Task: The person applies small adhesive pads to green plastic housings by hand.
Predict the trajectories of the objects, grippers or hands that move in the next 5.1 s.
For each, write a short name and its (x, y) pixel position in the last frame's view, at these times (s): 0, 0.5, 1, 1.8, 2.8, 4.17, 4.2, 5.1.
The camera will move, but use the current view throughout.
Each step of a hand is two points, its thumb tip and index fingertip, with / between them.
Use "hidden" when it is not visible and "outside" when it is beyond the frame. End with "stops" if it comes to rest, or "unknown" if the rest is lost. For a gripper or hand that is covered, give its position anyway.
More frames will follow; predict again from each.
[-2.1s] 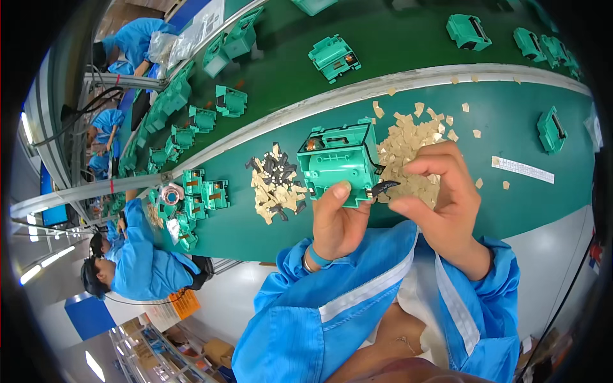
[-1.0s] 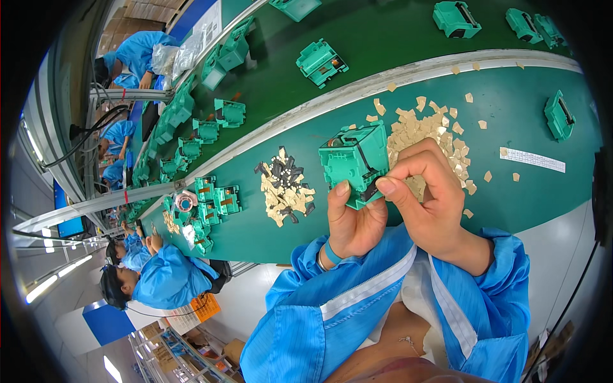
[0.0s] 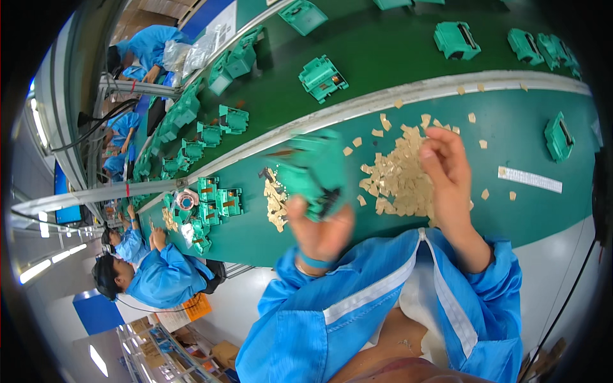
green plastic housing: (314, 174) (261, 87) (233, 110) stops
small black adhesive pad: hidden hidden hidden hidden (380, 215) (434, 195) (435, 195) (442, 195)
left hand: (295, 190)/(302, 160) (282, 87)/(241, 96) (296, 182)/(290, 180) (289, 192)/(287, 188) (374, 222)/(376, 219) (425, 202)/(427, 189) (425, 202)/(428, 189) (437, 203)/(436, 192)
right hand: (423, 151)/(426, 133) (447, 136)/(448, 128) (438, 140)/(437, 134) (385, 176)/(381, 169) (385, 187)/(391, 196) (441, 192)/(439, 184) (441, 193)/(438, 186) (448, 205)/(449, 197)

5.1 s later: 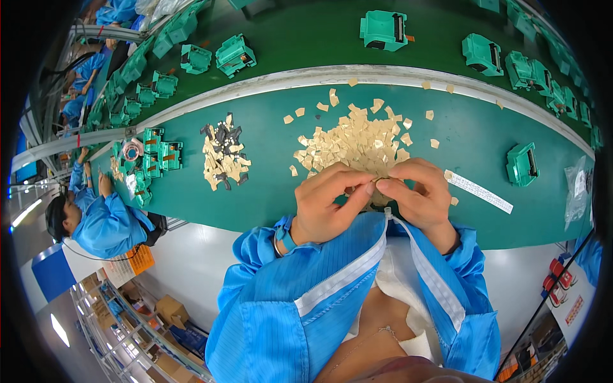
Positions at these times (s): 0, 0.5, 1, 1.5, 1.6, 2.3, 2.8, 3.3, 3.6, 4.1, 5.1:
green plastic housing: (384, 30) (384, 30) (384, 30) (384, 30) (384, 30) (351, 107) (349, 137) (351, 142) (355, 142) (348, 141) (352, 135)
small black adhesive pad: (375, 180) (373, 172) (373, 177) (415, 155) (411, 150) (421, 143) (415, 161) (410, 160) (409, 160) (383, 171) (371, 165)
left hand: (370, 187)/(370, 176) (367, 180)/(366, 168) (366, 174)/(371, 175) (352, 163)/(345, 160) (341, 161)/(334, 153) (311, 98)/(344, 86) (292, 135)/(319, 110) (298, 141)/(324, 116) (302, 142)/(328, 115) (302, 142)/(324, 118) (324, 149)/(339, 134)
right hand: (380, 191)/(381, 184) (384, 179)/(385, 165) (391, 185)/(385, 172) (409, 164)/(418, 159) (413, 153)/(425, 148) (421, 149)/(429, 141) (402, 167)/(416, 157) (397, 168)/(411, 158) (396, 168)/(410, 160) (388, 178)/(405, 132) (380, 162)/(393, 157)

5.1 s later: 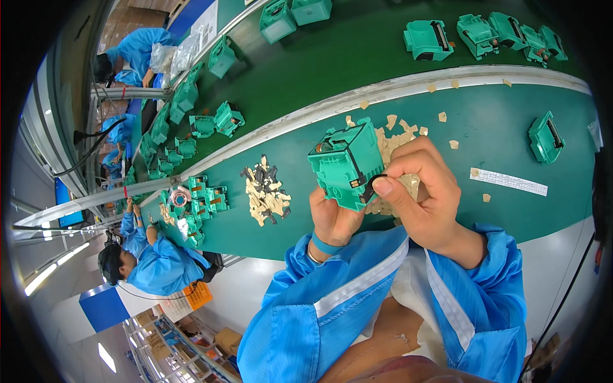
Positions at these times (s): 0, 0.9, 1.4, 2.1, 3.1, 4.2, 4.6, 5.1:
green plastic housing: (347, 165) (338, 161) (240, 101) stops
left hand: (336, 178)/(348, 162) (308, 171)/(321, 149) (254, 80)/(250, 80) (254, 178)/(251, 173) (277, 188)/(277, 186) (381, 201)/(381, 195) (381, 199)/(379, 190) (383, 196)/(383, 188)
right hand: (378, 184)/(390, 176) (383, 159)/(380, 161) (427, 139)/(420, 146) (414, 153)/(410, 159) (373, 178)/(368, 185) (392, 194)/(393, 188) (399, 203)/(398, 205) (400, 195)/(396, 188)

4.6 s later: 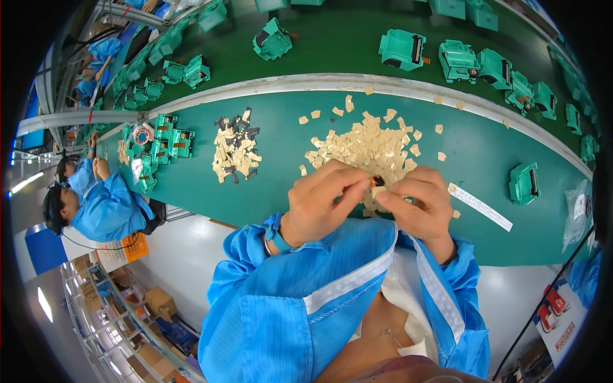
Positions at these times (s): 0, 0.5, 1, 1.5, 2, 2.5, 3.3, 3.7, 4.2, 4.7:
green plastic housing: (402, 49) (402, 49) (402, 49) (402, 49) (402, 49) (402, 49) (402, 49) (391, 85) (386, 130) (381, 128)
small black adhesive pad: (378, 181) (379, 176) (379, 176) (374, 174) (376, 181) (373, 184) (403, 161) (426, 151) (437, 157) (428, 153)
left hand: (363, 185)/(365, 175) (366, 183)/(370, 174) (354, 180)/(362, 171) (343, 179)/(354, 169) (368, 188)/(369, 177) (362, 183)/(368, 185) (356, 91)/(363, 70) (342, 67)/(364, 61) (320, 119)/(340, 91) (322, 127)/(334, 91)
right hand: (381, 194)/(383, 196) (382, 188)/(384, 179) (385, 184)/(394, 175) (389, 178)/(389, 169) (385, 193)/(383, 179) (386, 195)/(382, 181) (407, 165)/(419, 157) (430, 155)/(441, 148) (423, 164)/(437, 150) (415, 158)/(427, 146)

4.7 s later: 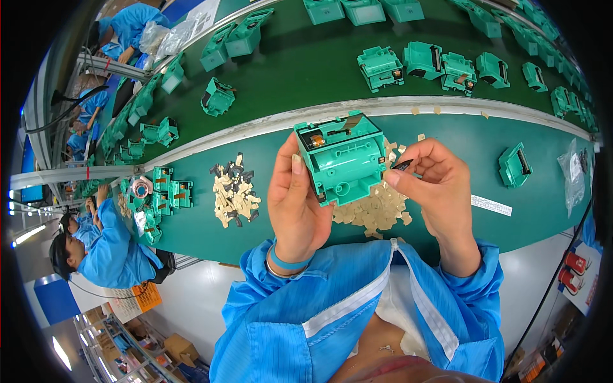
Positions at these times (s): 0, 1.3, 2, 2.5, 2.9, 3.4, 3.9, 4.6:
green plastic housing: (342, 159) (358, 163) (346, 163) (349, 163) (352, 163) (363, 161) (274, 82) (275, 86)
small black adhesive pad: (401, 166) (397, 168) (377, 180) (370, 189) (372, 191) (358, 189) hidden hidden
left hand: (297, 165)/(303, 129) (313, 173)/(314, 138) (309, 172)/(315, 150) (314, 179)/(333, 167) (323, 181)/(339, 168) (317, 171)/(337, 153) (256, 69)/(252, 66) (222, 171)/(217, 166)
right hand: (389, 174)/(399, 159) (389, 188)/(407, 142) (385, 174)/(388, 169) (381, 182)/(390, 176) (382, 184)/(393, 176) (390, 158)/(384, 150) (418, 145)/(405, 146) (414, 159)/(407, 162)

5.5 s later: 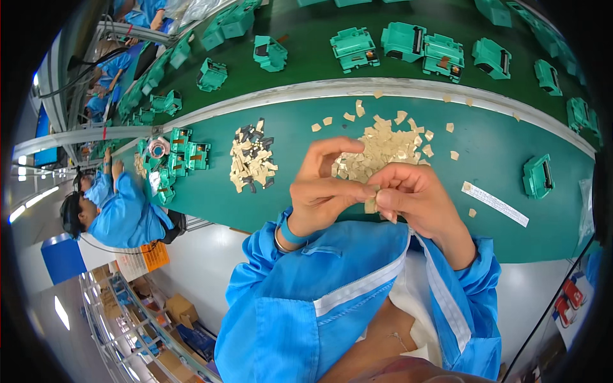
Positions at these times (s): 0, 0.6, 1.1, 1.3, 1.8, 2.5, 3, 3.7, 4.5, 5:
green plastic housing: (403, 41) (403, 41) (403, 41) (403, 41) (403, 41) (403, 41) (403, 41) (403, 41) (381, 124) (405, 131)
small black adhesive pad: (373, 199) (388, 185) (391, 198) (396, 193) (390, 175) (384, 177) (384, 179) (432, 154) (457, 143) (453, 151)
left hand: (364, 195)/(367, 193) (364, 187)/(376, 169) (376, 202)/(385, 191) (381, 198)/(386, 191) (374, 178)/(380, 169) (375, 174)/(382, 179) (376, 171)/(381, 179) (364, 59)/(361, 42) (340, 126)/(366, 105) (350, 137)/(371, 117)
right hand: (382, 188)/(372, 188) (389, 194)/(388, 191) (396, 204)/(397, 195) (402, 200)/(401, 196) (403, 182)/(398, 165) (400, 179)/(400, 176) (404, 181)/(400, 178) (434, 160)/(445, 151) (451, 153)/(460, 129) (443, 161)/(451, 142)

